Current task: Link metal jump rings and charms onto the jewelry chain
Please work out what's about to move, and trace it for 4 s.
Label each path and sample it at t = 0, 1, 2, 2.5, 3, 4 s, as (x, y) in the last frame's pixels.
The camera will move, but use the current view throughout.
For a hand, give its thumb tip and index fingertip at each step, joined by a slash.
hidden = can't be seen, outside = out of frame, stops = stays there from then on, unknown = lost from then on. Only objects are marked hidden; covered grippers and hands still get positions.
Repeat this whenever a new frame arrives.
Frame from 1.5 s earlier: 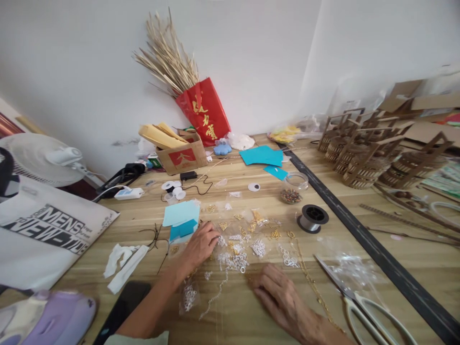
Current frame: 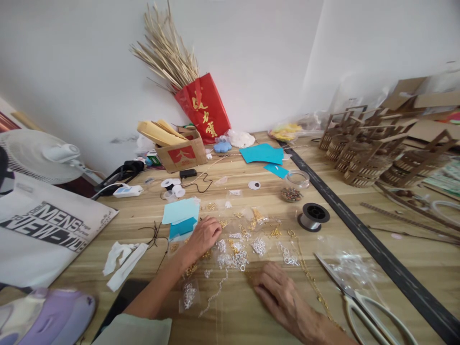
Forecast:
thin gold jewelry chain: hidden (249, 280) (254, 282) (256, 279) (263, 273) (263, 273)
left hand: (219, 229)/(220, 235) (224, 232)/(224, 239) (242, 280)/(240, 288) (247, 296)/(246, 304) (246, 298)/(245, 305) (248, 292)/(247, 300)
right hand: (257, 285)/(256, 295) (257, 285)/(255, 294) (258, 280)/(257, 289) (259, 277)/(261, 289) (263, 271)/(267, 275) (262, 271)/(265, 275)

